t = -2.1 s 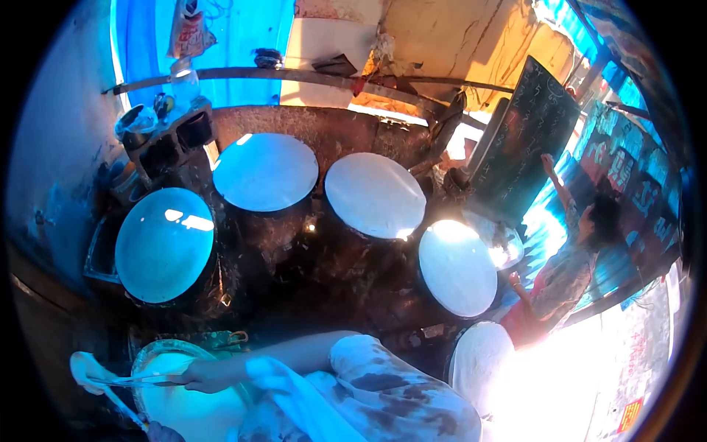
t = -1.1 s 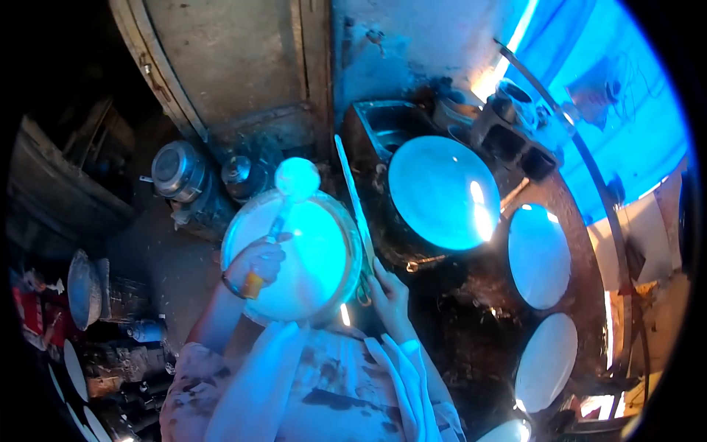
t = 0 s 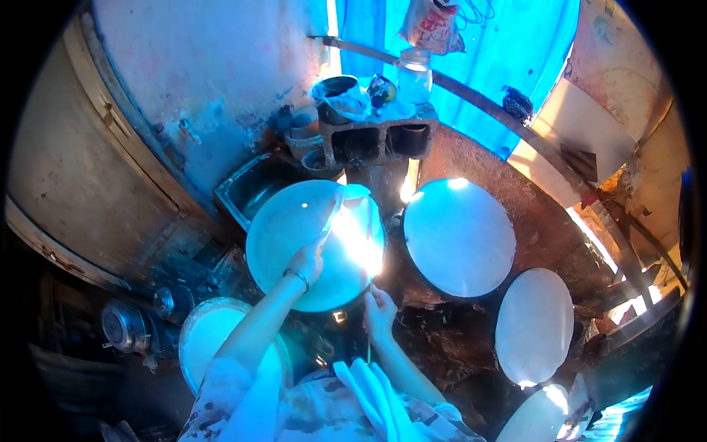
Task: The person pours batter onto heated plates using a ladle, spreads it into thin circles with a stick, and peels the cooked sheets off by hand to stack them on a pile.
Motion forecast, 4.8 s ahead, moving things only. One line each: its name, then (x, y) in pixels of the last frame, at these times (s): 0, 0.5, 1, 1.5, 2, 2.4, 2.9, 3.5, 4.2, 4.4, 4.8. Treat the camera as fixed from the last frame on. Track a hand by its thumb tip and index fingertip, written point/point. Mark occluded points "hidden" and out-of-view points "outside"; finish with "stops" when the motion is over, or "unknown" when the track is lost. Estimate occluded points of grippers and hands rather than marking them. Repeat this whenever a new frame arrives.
ladle with yellow handle: (331, 219) (290, 215) (259, 242) (230, 290) (195, 289) (181, 288) (180, 303) (175, 298) (203, 308) (199, 322) (192, 348)
long flat spreading stick: (365, 265) (328, 256) (339, 244) (307, 238) (323, 223) (296, 236) (300, 267) (305, 240) (352, 260) (298, 278) (253, 286)
left hand: (319, 252)/(323, 231) (282, 247)/(283, 225) (263, 283)/(259, 264) (234, 345)/(228, 321) (218, 342)/(216, 319) (208, 342)/(203, 316) (205, 349)/(204, 322) (209, 352)/(200, 323) (227, 351)/(224, 324) (217, 364)/(215, 337) (204, 367)/(202, 381)
right hand: (362, 294)/(363, 288) (337, 271)/(336, 271) (326, 263)/(329, 260) (338, 260)/(339, 256) (337, 248)/(338, 244) (331, 259)/(331, 255) (355, 263)/(348, 258) (340, 260)/(336, 257) (382, 256)/(382, 258) (335, 303)/(335, 295) (259, 319)/(260, 313)

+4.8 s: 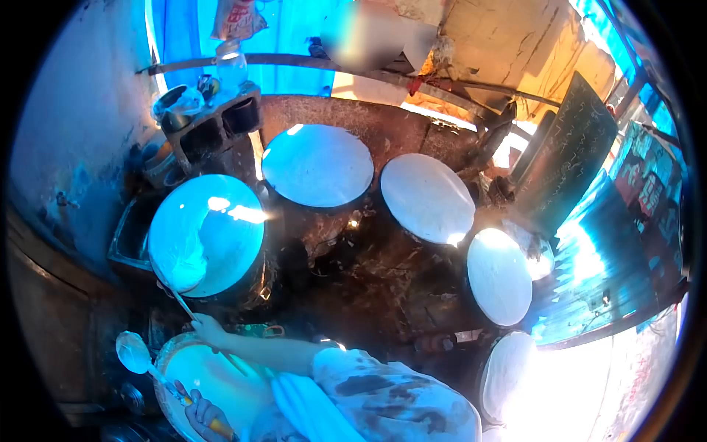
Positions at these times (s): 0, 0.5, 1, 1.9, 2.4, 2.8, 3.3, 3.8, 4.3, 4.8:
ladle with yellow handle: (164, 381) (166, 381) (169, 384) (159, 373) (173, 363) (175, 358) (167, 370) (177, 252) (165, 288) (164, 365)
long flat spreading stick: (177, 296) (196, 299) (236, 275) (245, 262) (249, 204) (257, 247) (224, 269) (238, 265) (204, 257) (242, 225)
left hand: (186, 396)/(194, 409) (181, 395)/(178, 374) (184, 398)/(184, 386) (190, 396)/(178, 376) (189, 378)/(185, 356) (195, 380)/(191, 358) (194, 395)/(183, 370) (203, 277)/(197, 270) (185, 293)/(184, 286) (184, 393)/(185, 381)
right hand: (198, 322)/(197, 319) (232, 320)/(231, 321) (267, 289)/(266, 290) (279, 294)/(272, 285) (261, 247)/(262, 237) (255, 275)/(254, 265) (249, 289)/(243, 281) (275, 284)/(267, 277) (235, 292)/(229, 275) (262, 227)/(256, 216)

